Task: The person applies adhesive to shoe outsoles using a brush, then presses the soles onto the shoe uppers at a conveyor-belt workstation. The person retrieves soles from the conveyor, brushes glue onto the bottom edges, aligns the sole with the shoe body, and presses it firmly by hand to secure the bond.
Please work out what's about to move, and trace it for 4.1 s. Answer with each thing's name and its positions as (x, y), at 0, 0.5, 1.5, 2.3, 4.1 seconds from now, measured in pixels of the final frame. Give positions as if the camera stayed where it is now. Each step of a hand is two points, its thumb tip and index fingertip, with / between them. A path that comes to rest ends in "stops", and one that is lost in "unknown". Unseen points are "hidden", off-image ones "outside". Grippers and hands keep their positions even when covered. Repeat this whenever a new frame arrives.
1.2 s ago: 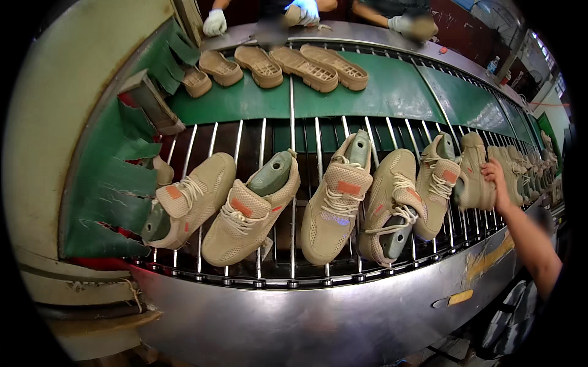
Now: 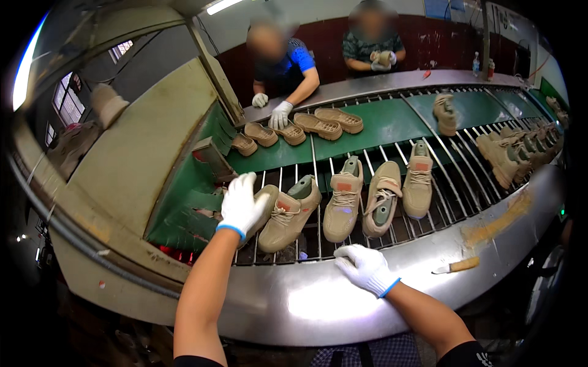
tan rubber shoe sole: (243, 144) (243, 144) (266, 168) (263, 159) (222, 285)
tan rubber shoe sole: (289, 132) (289, 132) (289, 132) (279, 150) (300, 289)
left hand: (266, 196)/(252, 174) (262, 166)/(250, 148) (296, 181)/(299, 182) (266, 157)/(258, 158) (280, 293)/(278, 290)
right hand: (338, 262)/(341, 257) (341, 269)/(336, 263) (325, 265)/(324, 259) (321, 259)/(319, 256) (378, 178)/(378, 175)

